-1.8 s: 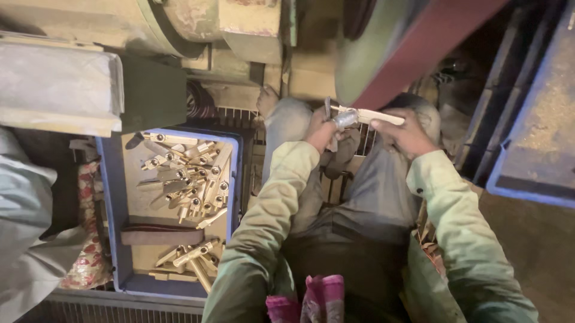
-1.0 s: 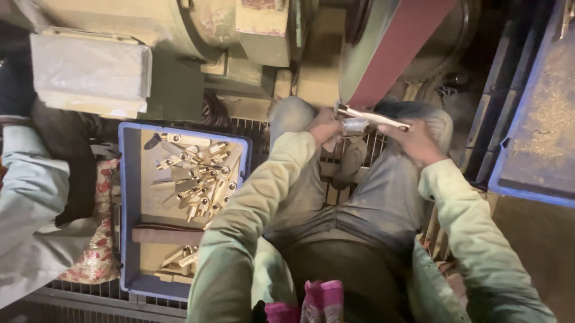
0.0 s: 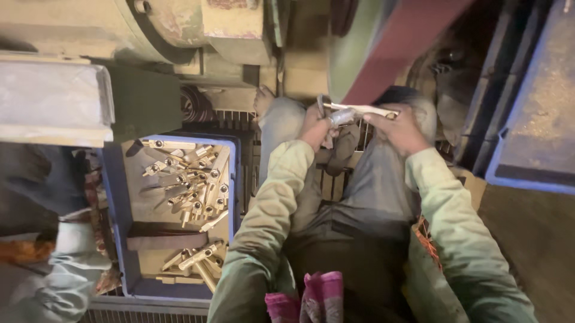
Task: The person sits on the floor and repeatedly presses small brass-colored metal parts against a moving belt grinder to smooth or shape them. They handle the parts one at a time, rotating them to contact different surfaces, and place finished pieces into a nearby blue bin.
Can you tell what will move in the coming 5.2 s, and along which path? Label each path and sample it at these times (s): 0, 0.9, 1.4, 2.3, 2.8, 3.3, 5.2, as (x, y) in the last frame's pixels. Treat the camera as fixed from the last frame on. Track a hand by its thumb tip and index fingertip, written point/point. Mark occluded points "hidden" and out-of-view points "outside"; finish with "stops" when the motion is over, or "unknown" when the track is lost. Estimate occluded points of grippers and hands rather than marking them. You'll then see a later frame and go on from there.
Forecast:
brass lever handle: (361, 109) (318, 110) (325, 110) (331, 130) (319, 109) (326, 109) hidden
small grey-white cloth pad: (340, 118) (309, 124) (316, 118) (314, 153) (309, 122) (321, 116) (295, 154)
left hand: (333, 119)/(335, 113) (302, 126)/(305, 111) (306, 126)/(312, 108) (323, 155)/(315, 137) (300, 123)/(302, 100) (310, 123)/(316, 105) (300, 162)/(289, 143)
right hand: (365, 116)/(365, 114) (332, 112)/(328, 106) (340, 109)/(338, 106) (351, 134)/(348, 127) (338, 109)/(333, 107) (346, 105)/(341, 104) (547, 151)/(565, 133)

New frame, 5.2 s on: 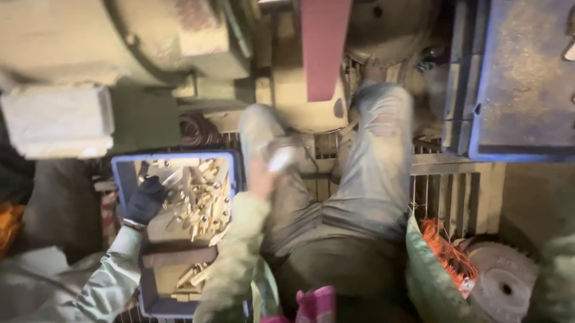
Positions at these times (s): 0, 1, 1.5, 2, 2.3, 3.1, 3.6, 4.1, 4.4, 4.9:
brass lever handle: hidden (322, 118) (327, 116) (319, 119) (320, 118) (324, 124) (335, 116) (328, 112) (331, 110) (331, 150)
small grey-white cloth pad: (281, 159) (307, 127) (308, 122) (307, 131) (305, 127) (305, 136) (318, 120) (308, 119) (312, 120) (307, 161)
left hand: (285, 166)/(275, 149) (308, 124)/(312, 119) (308, 123)/(310, 124) (306, 130)/(308, 115) (302, 131)/(308, 126) (308, 134)/(306, 118) (311, 125)/(315, 119) (311, 118)/(309, 116) (313, 120)/(312, 117) (315, 156)/(310, 133)
right hand: (513, 124)/(530, 106) (337, 117)/(339, 111) (332, 122)/(334, 113) (343, 119)/(342, 112) (338, 118)/(336, 111) (341, 132)/(341, 117) (340, 123)/(339, 124) (332, 114)/(336, 111) (336, 112)/(336, 111) (347, 164)/(349, 148)

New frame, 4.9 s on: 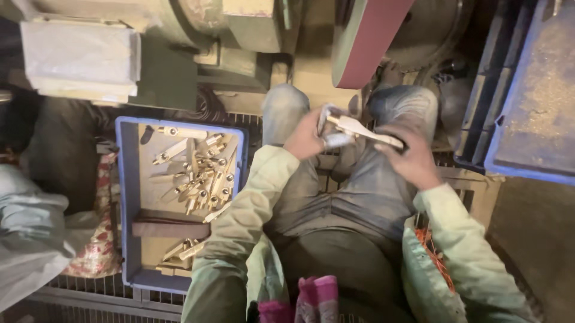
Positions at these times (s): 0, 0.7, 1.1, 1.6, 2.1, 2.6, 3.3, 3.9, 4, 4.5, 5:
brass lever handle: (363, 131) (366, 101) (365, 99) (366, 98) (363, 131) (325, 96) (330, 101) (324, 94) (330, 98) (326, 99) (320, 97)
small grey-white cloth pad: (336, 139) (347, 105) (343, 102) (346, 102) (341, 142) (315, 103) (323, 99) (313, 102) (309, 106) (313, 111) (314, 100)
left hand: (345, 135)/(344, 110) (342, 106)/(344, 100) (340, 104)/(342, 96) (343, 103)/(343, 98) (347, 140)/(345, 118) (311, 105)/(310, 93) (315, 101)/(318, 90) (312, 101)/(312, 93) (309, 111)/(311, 107) (316, 114)/(313, 100) (313, 101)/(310, 88)
right hand: (377, 147)/(382, 131) (371, 107)/(370, 106) (367, 100)/(366, 93) (369, 97)/(366, 92) (376, 142)/(372, 126) (339, 98)/(333, 96) (343, 94)/(341, 91) (337, 99)/(333, 93) (347, 109)/(352, 92) (341, 103)/(337, 101) (335, 95)/(332, 92)

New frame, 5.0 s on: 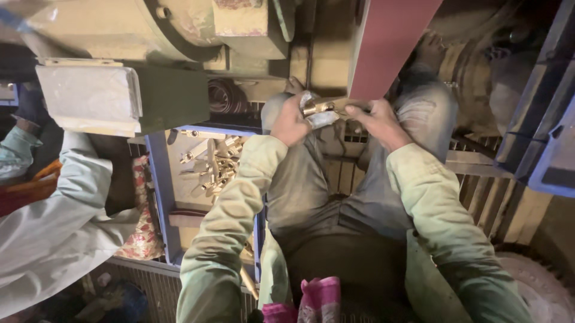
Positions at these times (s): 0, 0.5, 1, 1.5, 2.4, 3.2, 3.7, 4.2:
brass lever handle: (334, 105) (344, 107) (335, 102) (216, 163) (187, 166) stops
brass lever handle: hidden hidden hidden hidden (399, 172) (361, 111) (367, 111) (358, 109)
small grey-white cloth pad: (322, 118) (331, 116) (318, 121) (209, 197) (364, 183) (341, 124) (343, 117) (343, 122)
left hand: (321, 120)/(317, 105) (324, 120)/(328, 103) (306, 124)/(309, 102) (214, 184)/(228, 178) (369, 190)/(365, 153) (344, 124)/(346, 117) (344, 117)/(345, 123) (342, 123)/(344, 104)
right hand: (348, 110)/(345, 104) (357, 108)/(354, 101) (345, 115)/(343, 107) outside (419, 181)/(428, 168) (377, 112)/(382, 111) (372, 121)/(369, 105) (384, 111)/(384, 107)

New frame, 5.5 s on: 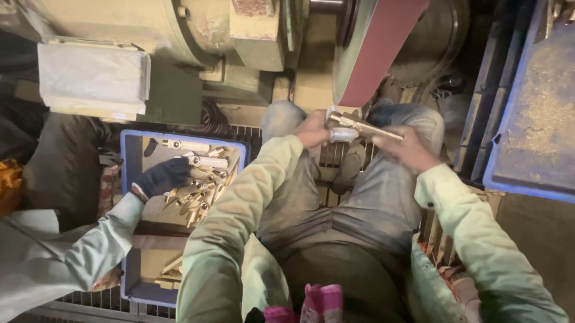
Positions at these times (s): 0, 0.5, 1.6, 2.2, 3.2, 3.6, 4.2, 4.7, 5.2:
brass lever handle: (365, 127) (368, 118) (366, 150) (371, 119) (368, 116) (363, 147) (330, 113) stops
small grey-white cloth pad: (342, 135) (347, 124) (340, 158) (352, 126) (349, 124) (341, 158) (318, 125) (326, 122) (324, 123)
left hand: (336, 135)/(342, 125) (346, 125)/(347, 119) (347, 157)/(341, 137) (346, 127)/(351, 123) (347, 123)/(348, 114) (345, 158)/(344, 139) (313, 126)/(312, 112) (316, 125)/(320, 103) (314, 124)/(318, 106)
right hand: (374, 140)/(373, 138) (375, 121)/(371, 125) (382, 166)/(384, 148) (379, 130)/(379, 130) (376, 121)/(372, 121) (374, 159)/(372, 147) (341, 115)/(339, 113) stops

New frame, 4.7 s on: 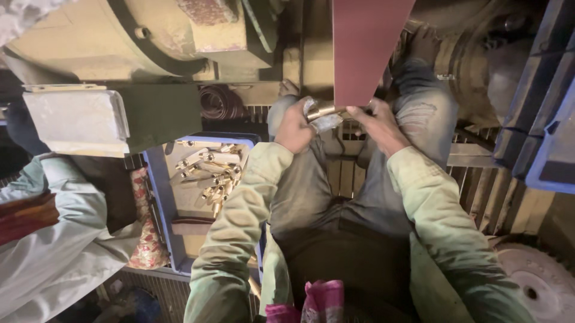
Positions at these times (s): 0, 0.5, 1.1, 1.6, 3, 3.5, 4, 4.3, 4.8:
brass lever handle: (338, 109) (333, 110) (346, 141) (331, 111) (337, 116) (236, 192) hidden hidden hidden
brass lever handle: hidden hidden hidden hidden hidden hidden hidden (386, 179) (355, 121)
small grey-white cloth pad: (325, 122) (324, 124) (323, 163) (314, 126) (304, 131) (226, 197) (304, 170) (363, 184) (336, 134)
left hand: (314, 127)/(317, 101) (312, 127)/(315, 105) (328, 164)/(320, 146) (302, 130)/(306, 108) (295, 125)/(291, 112) (228, 187)/(237, 183) (308, 174)/(305, 155) (360, 185)/(367, 165) (344, 133)/(347, 130)
right hand: (349, 107)/(348, 104) (347, 108)/(344, 104) (368, 141)/(368, 130) (344, 112)/(340, 108) (367, 118)/(369, 115) unknown

